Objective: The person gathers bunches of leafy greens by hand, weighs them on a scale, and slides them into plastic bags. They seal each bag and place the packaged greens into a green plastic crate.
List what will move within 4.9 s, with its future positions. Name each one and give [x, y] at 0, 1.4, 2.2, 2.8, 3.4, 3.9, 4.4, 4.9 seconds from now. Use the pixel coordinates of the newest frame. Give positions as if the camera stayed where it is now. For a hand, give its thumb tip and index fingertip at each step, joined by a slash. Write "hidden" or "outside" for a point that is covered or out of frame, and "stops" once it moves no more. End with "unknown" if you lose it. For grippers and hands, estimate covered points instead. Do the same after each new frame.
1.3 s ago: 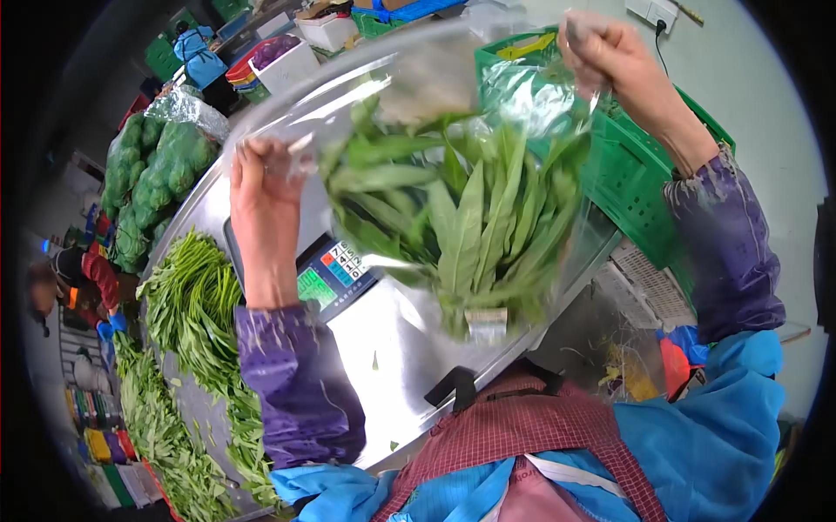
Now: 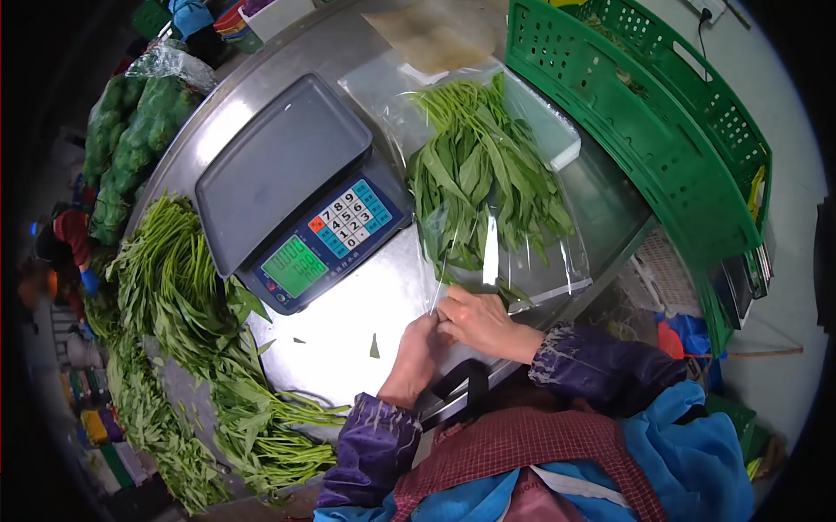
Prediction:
clear labeled bag of leafy greens: [486, 189] [491, 196] [497, 222] [503, 236] [442, 269] [445, 284] [478, 267] [561, 175]
left hand: [434, 315]/[451, 312] [426, 327]/[427, 303] [426, 275]/[431, 300] [440, 247]/[448, 263] [381, 308]/[358, 296] [450, 348]/[428, 308] [469, 362]/[456, 310] [559, 281]/[521, 233]
right hand: [445, 328]/[451, 315] [652, 405]/[646, 403] [581, 240]/[586, 247] [568, 223]/[566, 229] [540, 258]/[531, 254] [492, 327]/[490, 306] [525, 346]/[530, 299] [612, 233]/[607, 207]

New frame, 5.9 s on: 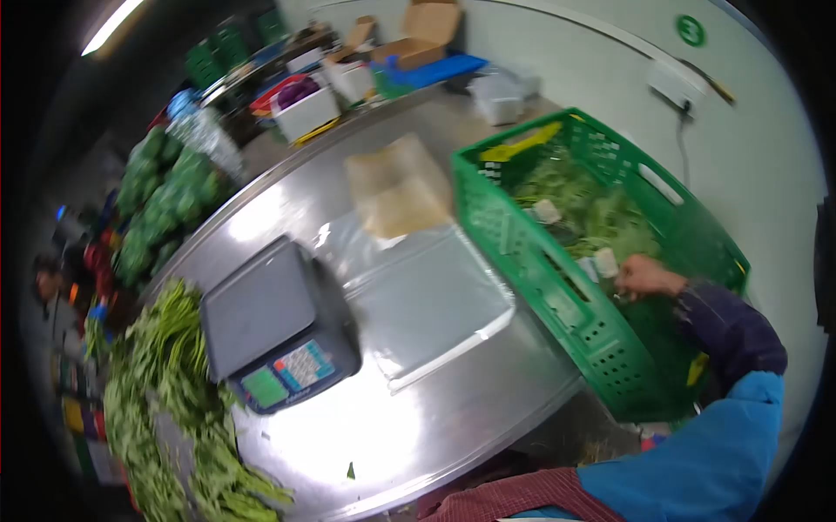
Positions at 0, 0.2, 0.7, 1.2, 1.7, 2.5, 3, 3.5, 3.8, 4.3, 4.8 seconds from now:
clear labeled bag of leafy greens: [617, 235] [583, 251] hidden hidden hidden hidden hidden hidden hidden hidden hidden
bunch of leafy greens: [229, 485] [229, 485] [229, 485] [229, 485] [231, 500] [224, 499] [209, 481] [248, 488] [246, 472] [175, 274] [255, 299]
translucent tan wrapping sheet: [398, 187] [398, 187] [385, 177] [310, 383] [252, 419] stops
left hand: [419, 515]/[411, 510] outside outside outside outside [231, 512]/[237, 506] [230, 511]/[234, 502] [268, 516]/[273, 508] [263, 500]/[264, 491] [179, 338]/[180, 321] [206, 369]/[203, 356]
right hand: [618, 278]/[619, 282] [510, 184]/[507, 185] [381, 233]/[380, 223] [318, 399]/[309, 386] [268, 486]/[262, 472] [240, 503]/[244, 488] [234, 510]/[233, 498] [271, 516]/[273, 502] [268, 504]/[260, 483] [189, 338]/[195, 318] [275, 322]/[287, 303]

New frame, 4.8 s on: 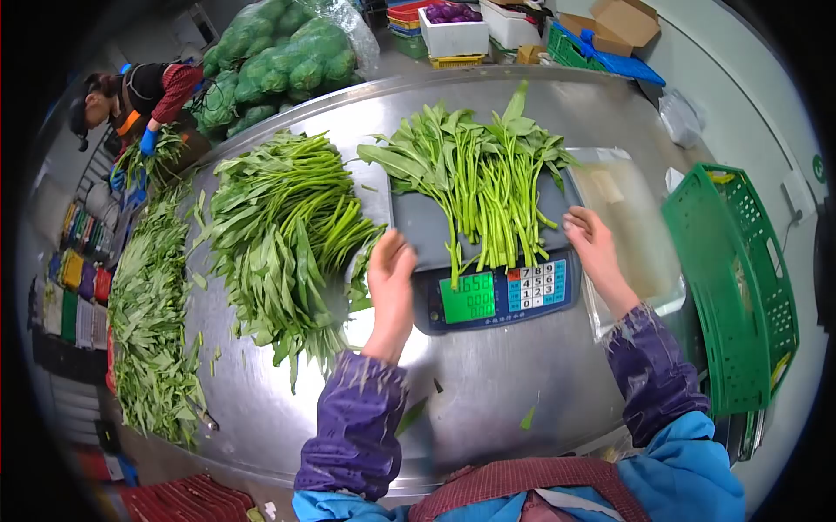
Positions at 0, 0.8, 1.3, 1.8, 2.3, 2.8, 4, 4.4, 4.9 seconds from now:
large pile of leafy greens: [287, 235] [287, 235] [285, 252] [288, 254] [261, 343] [262, 355] stops
single leafy green stalk: [444, 209] [444, 209] [444, 209] [444, 209] [444, 209] [444, 209] [424, 194] [315, 68] [166, 136]
left hand: [406, 249]/[393, 231] [354, 314]/[353, 302] [370, 333]/[362, 312] [374, 329]/[368, 305] [283, 427]/[294, 420] [297, 464]/[292, 454] [424, 275]/[417, 264] [360, 150]/[377, 146] [466, 187]/[428, 193]
right hand: [566, 225]/[571, 209] [346, 153]/[349, 145] [290, 132]/[302, 134] [295, 165]/[304, 170] [273, 306]/[298, 304] [439, 388]/[442, 362] [598, 304]/[592, 282] [592, 291]/[588, 275] [584, 263]/[579, 252]

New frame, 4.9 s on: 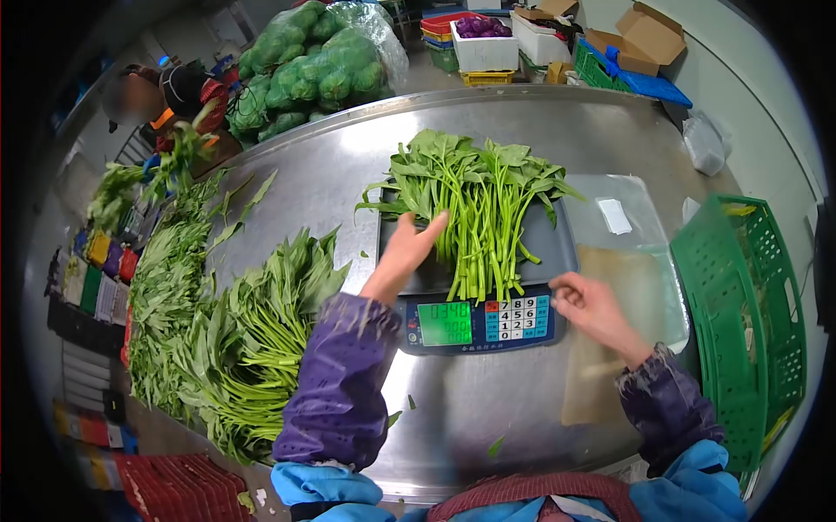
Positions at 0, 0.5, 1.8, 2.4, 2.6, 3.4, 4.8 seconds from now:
bunch of leafy greens: [481, 209] [469, 215] [628, 284] [614, 335] [626, 336] [622, 386] [601, 488]
translucent tan wrapping sheet: [609, 333] [609, 333] [609, 333] [609, 333] [609, 333] [591, 445] [617, 473]
left hand: [443, 218]/[414, 220] [429, 248]/[406, 234] [641, 294]/[632, 270] [608, 382]/[592, 362] [579, 386]/[560, 358] [534, 369]/[542, 368] [590, 481]/[609, 469]
right hand: [557, 303]/[555, 290] [547, 286]/[547, 272] [654, 307]/[657, 283] [624, 386]/[630, 370] [674, 373]/[675, 360] [621, 479]/[630, 477] [597, 503]/[607, 452]

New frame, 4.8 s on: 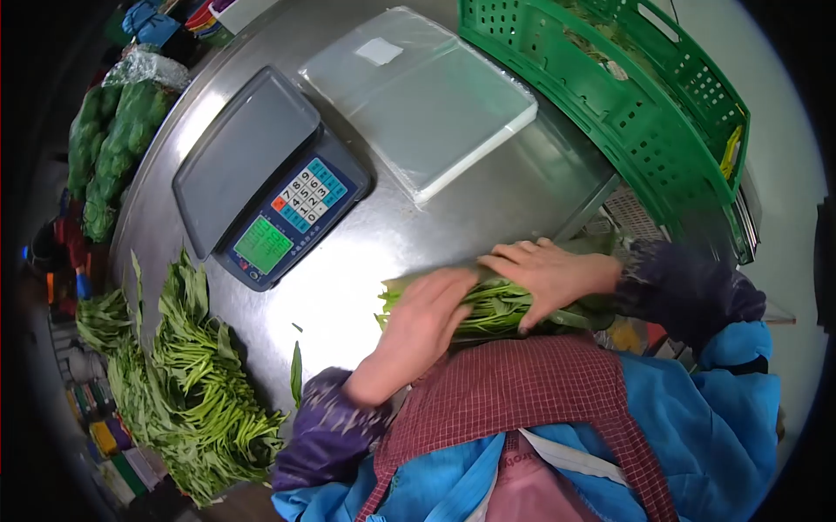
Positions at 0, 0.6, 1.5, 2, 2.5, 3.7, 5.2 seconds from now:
bunch of leafy greens: [494, 307] [549, 224] [549, 202] [543, 205] [457, 212] [435, 127] [417, 186]
clear plastic bag with label: [418, 104] [418, 93] [408, 96] [479, 144] [449, 183] [437, 155] [421, 171]
translucent tan wrapping sheet: [483, 281] [537, 228] [532, 215] [527, 191] [453, 201] [432, 192] outside
left hand: [464, 305]/[476, 280] [447, 140]/[447, 138] [442, 127]/[440, 125] [537, 201]/[550, 183] [420, 252]/[387, 219] [237, 218]/[199, 163] [331, 154]/[371, 156]
right hand: [525, 324]/[490, 260] [586, 275]/[576, 206] [584, 261]/[587, 196] [551, 228]/[562, 168] [502, 234]/[512, 183] [681, 101]/[657, 120] [520, 31]/outside

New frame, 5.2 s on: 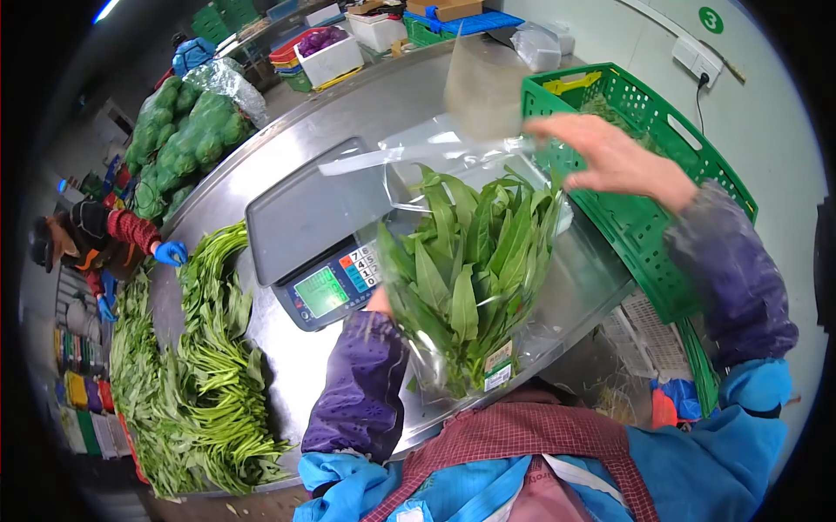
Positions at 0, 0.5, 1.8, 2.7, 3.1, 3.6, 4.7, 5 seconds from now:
bunch of leafy greens: [468, 274] [493, 171] [477, 248] [483, 248] [486, 266] [456, 242] [483, 287] [482, 282]
clear plastic bag with label: [464, 261] [491, 164] [479, 253] [486, 248] [486, 266] [459, 242] [483, 287] [482, 282]
translucent tan wrapping sheet: [483, 89] hidden [468, 105] stops
left hand: [406, 234]/[434, 242] [338, 91]/[353, 97] [439, 350]/[453, 350] [437, 321]/[442, 316] [431, 303]/[423, 305] [343, 257]/[368, 244] [461, 348]/[464, 312] [461, 340]/[460, 299]
right hand: [564, 169]/[540, 131] [598, 67]/[605, 61] [456, 361]/[458, 356] [558, 290]/[560, 291] [555, 276]/[559, 275] [590, 198]/[561, 201] [535, 334]/[538, 298] [528, 311]/[526, 290]

